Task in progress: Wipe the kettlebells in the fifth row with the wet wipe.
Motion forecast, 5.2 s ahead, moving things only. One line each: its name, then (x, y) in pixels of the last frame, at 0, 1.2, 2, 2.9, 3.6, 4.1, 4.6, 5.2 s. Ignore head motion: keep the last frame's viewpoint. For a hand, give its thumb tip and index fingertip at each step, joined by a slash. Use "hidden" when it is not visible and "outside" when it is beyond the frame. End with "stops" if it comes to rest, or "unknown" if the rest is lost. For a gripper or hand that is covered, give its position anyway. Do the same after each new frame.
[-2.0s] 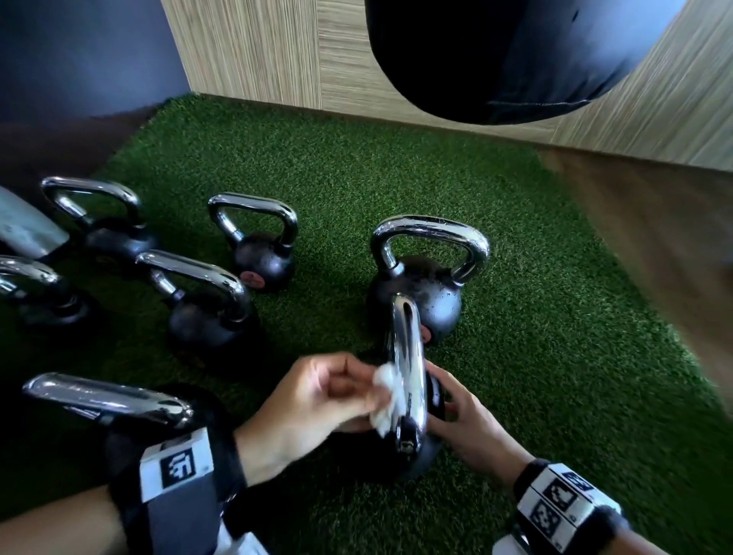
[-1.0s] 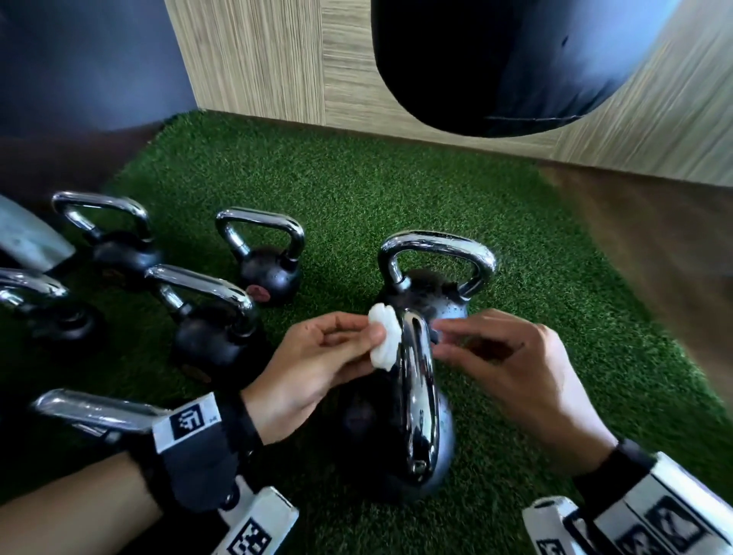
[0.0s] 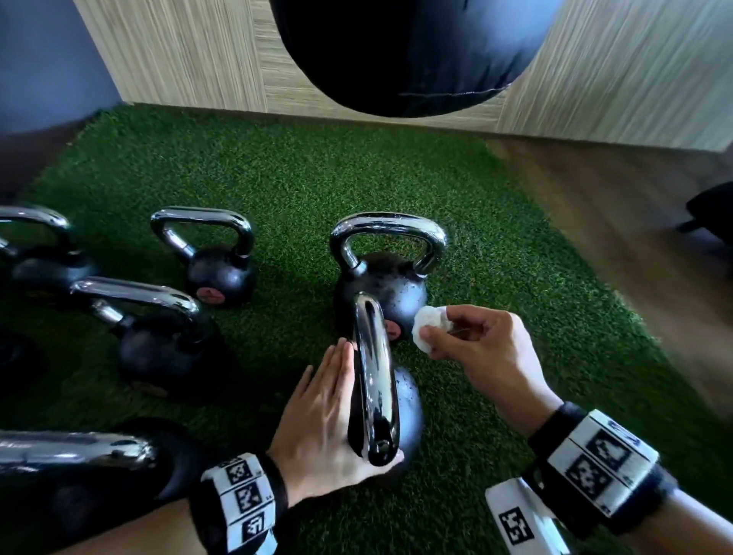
white wet wipe: (428, 325) (398, 291) (369, 298) (363, 360) (376, 330) (384, 313) (391, 307) (398, 306)
larger black kettlebell with chrome handle: (380, 406) (365, 385) (363, 370) (359, 380) (361, 389) (363, 391) (362, 398) (361, 403)
left hand: (399, 458)/(351, 345) (369, 420)/(373, 369) (363, 393)/(358, 373) (362, 402)/(358, 378) (361, 422)/(372, 361) (353, 426)/(353, 373) (351, 433)/(368, 346) (339, 435)/(363, 349)
right hand: (421, 330)/(433, 318) (394, 308)/(406, 291) (357, 311)/(371, 294) (363, 362)/(355, 361) (370, 338)/(348, 327) (373, 329)/(372, 315) (380, 318)/(386, 311) (389, 317)/(391, 294)

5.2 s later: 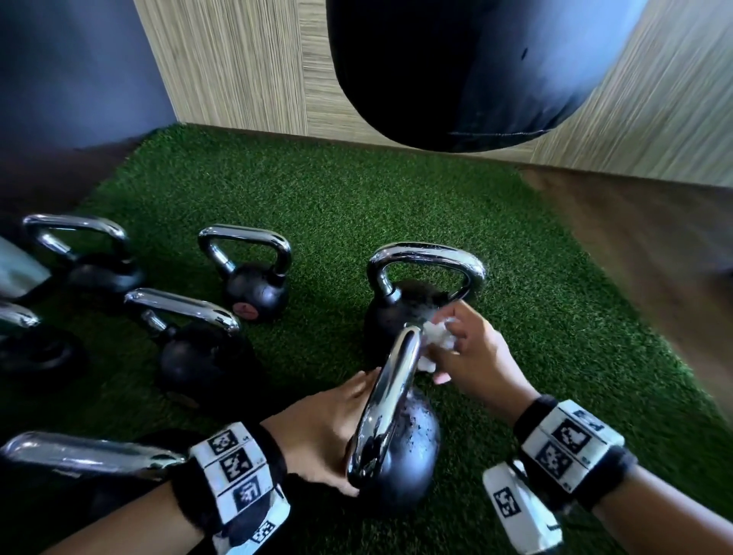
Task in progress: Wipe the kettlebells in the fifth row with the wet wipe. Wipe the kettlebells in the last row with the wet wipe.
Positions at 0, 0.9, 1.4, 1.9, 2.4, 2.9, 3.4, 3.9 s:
white wet wipe: (435, 340) (500, 386) (525, 415) (533, 375) (500, 256) (453, 230) (454, 247) (476, 257)
larger black kettlebell with chrome handle: (387, 435) (408, 439) (416, 442) (420, 432) stops
left hand: (369, 470)/(397, 380) (383, 436)/(444, 369) (398, 408)/(430, 360) (406, 344)/(408, 355) (408, 348)/(420, 299) (392, 389)/(405, 321) (401, 369)/(417, 304) (407, 355)/(427, 292)
right hand: (425, 350)/(429, 328) (474, 395)/(474, 375) (486, 425)/(501, 406) (512, 396)/(509, 350) (488, 258)/(492, 240) (453, 232)/(451, 216) (457, 251)/(447, 240) (470, 266)/(473, 253)

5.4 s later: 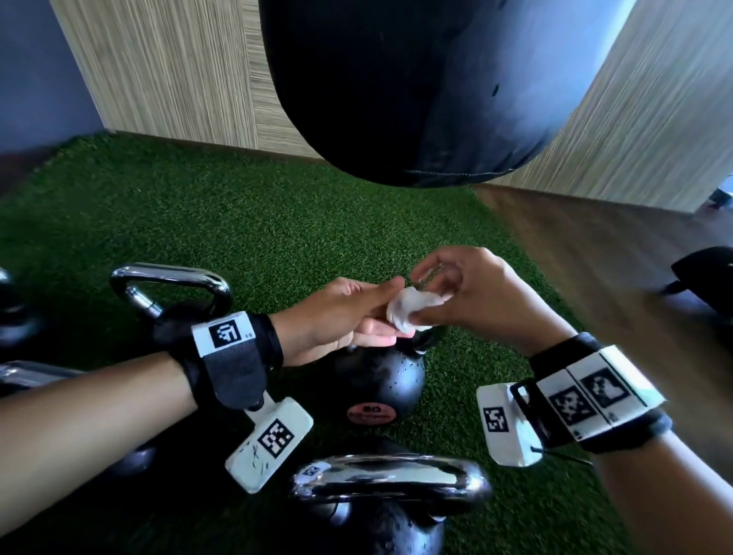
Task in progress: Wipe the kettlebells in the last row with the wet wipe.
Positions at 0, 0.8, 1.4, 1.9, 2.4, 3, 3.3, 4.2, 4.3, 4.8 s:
white wet wipe: (410, 308) (397, 290) (325, 298) (323, 337) (336, 315) (364, 303) (369, 290) (381, 333) (380, 349) (369, 370)
left hand: (401, 286)/(416, 307) (380, 285)/(398, 294) (316, 300)/(328, 293) (332, 334)/(329, 354) (351, 313)/(330, 338) (363, 306)/(356, 320) (365, 287)/(362, 284) (381, 342)/(375, 331) (379, 360)/(374, 350) (374, 381)/(376, 377)
right hand: (410, 322)/(414, 285) (411, 363)/(416, 340) (400, 358)/(416, 341) (401, 358)/(408, 333) (432, 385)/(431, 370) (385, 361)/(380, 342) (389, 363)/(382, 341) (388, 360)/(384, 335) stops

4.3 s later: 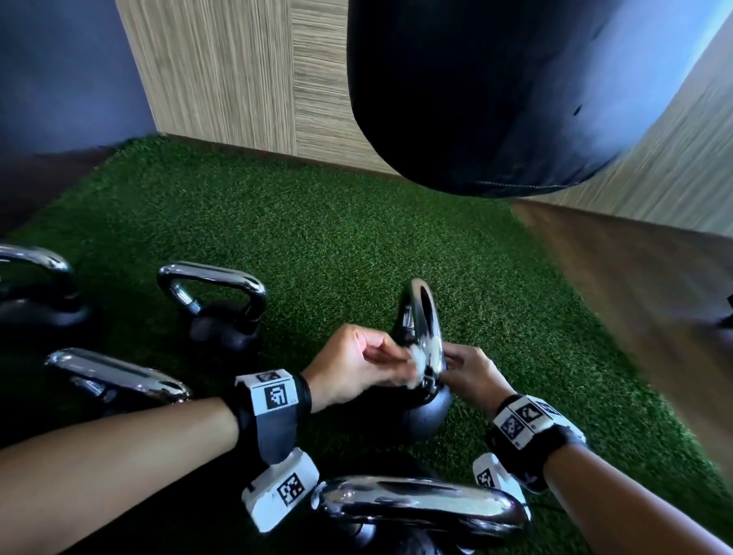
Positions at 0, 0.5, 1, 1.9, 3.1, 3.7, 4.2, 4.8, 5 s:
white wet wipe: (413, 365) (400, 386) (404, 308) (478, 318) (438, 306) (441, 284) (414, 297) (402, 349) (401, 361)
smaller black kettlebell with chrome handle: (409, 378) (409, 373) (409, 371) (416, 371) (405, 367) (405, 365) (404, 357) (399, 361) (397, 363)
left hand: (412, 376)/(408, 366) (404, 398)/(406, 394) (406, 304)/(401, 301) (451, 407)/(408, 323) (407, 404)/(407, 334) (405, 397)/(406, 340) (411, 383)/(401, 363) (405, 387)/(404, 349) (403, 392)/(394, 360)
right hand: (418, 378)/(415, 350) (418, 377)/(418, 350) (449, 327)/(448, 296) (481, 319)/(485, 305) (432, 311)/(436, 304) (445, 289)/(443, 276) (415, 304)/(416, 293) (402, 358)/(407, 341) (404, 374)/(401, 353)

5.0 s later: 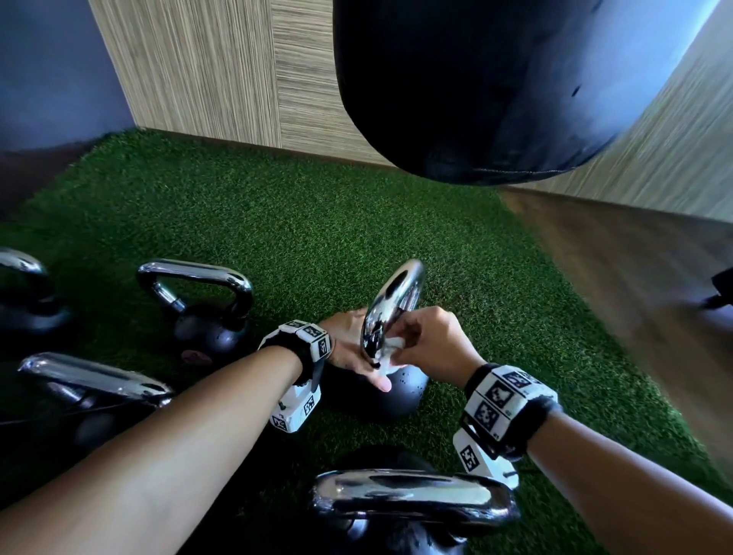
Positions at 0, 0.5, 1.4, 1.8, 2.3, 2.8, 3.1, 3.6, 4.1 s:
white wet wipe: (391, 352) (390, 355) (419, 300) (429, 291) (423, 301) (418, 310) (437, 272) (436, 287) (455, 312)
smaller black kettlebell with chrome handle: (387, 355) (391, 359) (393, 356) (392, 357) (391, 357) (393, 361) (390, 362) (396, 360) (403, 360)
left hand: (394, 384)/(384, 352) (386, 396)/(388, 361) (387, 395)/(399, 327) (386, 395)/(396, 330) (391, 400)/(388, 342) (356, 392)/(383, 324) (412, 346)/(387, 308) (383, 354)/(387, 311) (365, 318)/(383, 267)
right hand: (395, 366)/(390, 344) (397, 359)/(383, 355) (417, 309)/(412, 300) (417, 296)/(429, 294) (416, 286)/(418, 295) (399, 318)/(412, 317) (437, 271)/(431, 255) (421, 298)/(417, 277) (449, 317)/(446, 307)

